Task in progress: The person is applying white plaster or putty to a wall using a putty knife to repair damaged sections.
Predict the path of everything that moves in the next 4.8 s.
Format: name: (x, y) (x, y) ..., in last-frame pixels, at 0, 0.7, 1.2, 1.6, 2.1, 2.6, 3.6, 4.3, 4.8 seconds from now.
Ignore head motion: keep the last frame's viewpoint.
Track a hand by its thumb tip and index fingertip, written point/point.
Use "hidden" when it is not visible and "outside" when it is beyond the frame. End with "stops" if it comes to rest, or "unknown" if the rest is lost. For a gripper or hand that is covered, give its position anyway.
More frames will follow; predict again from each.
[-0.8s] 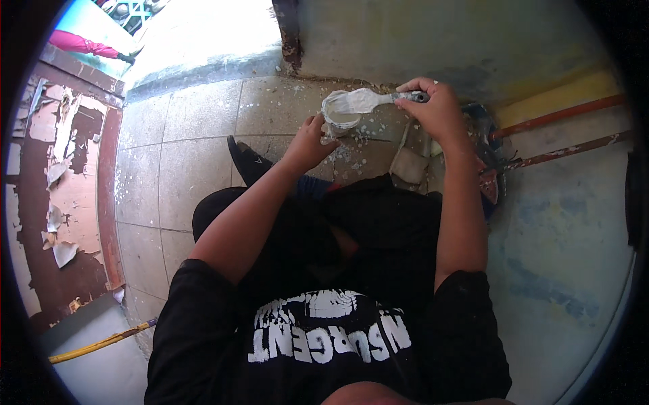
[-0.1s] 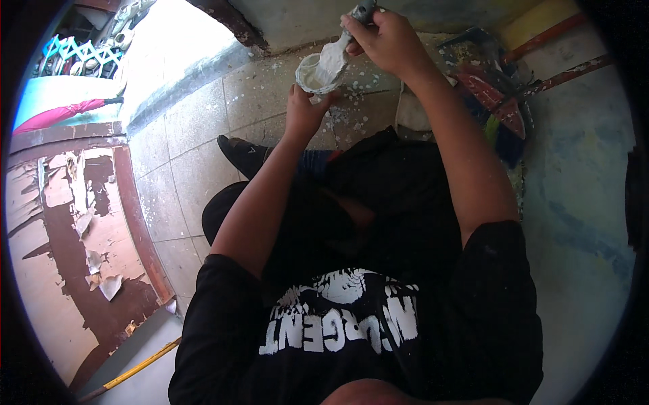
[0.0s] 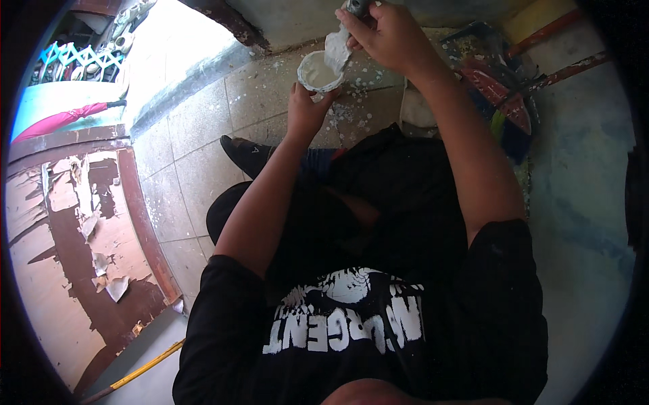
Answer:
plaster-coated putty knife: (344, 36) (319, 49) (332, 46) (333, 46) (331, 39) (321, 49) (354, 34) (390, 7) (432, 35)
left hand: (336, 89)/(315, 75) (337, 90)/(320, 66) (335, 90)/(323, 65) (336, 89)/(323, 65) (333, 88)/(314, 68) (335, 89)/(315, 67) (333, 95)/(309, 72) (289, 123)/(276, 111) (271, 121)/(262, 119)
right hand: (346, 16)/(362, 27) (318, 30)/(338, 43) (340, 14)/(341, 33) (346, 14)/(342, 33) (336, 15)/(346, 32) (317, 36)/(324, 41) (364, 7)/(364, 18) (430, 9)/(419, 3) (469, 43)/(457, 38)

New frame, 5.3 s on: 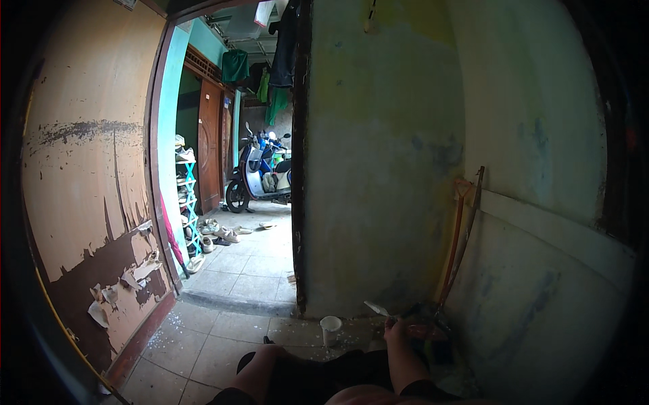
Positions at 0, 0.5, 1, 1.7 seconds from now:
plaster-coated putty knife: (384, 313) (386, 310) (384, 304) (356, 300)
left hand: (290, 353)/(283, 353) (293, 356)/(286, 356) (295, 349)/(288, 351) (303, 334)/(301, 337)
right hand: (400, 314)/(397, 314) (403, 314)/(399, 312) (398, 306)/(394, 305) (373, 301)/(364, 300)

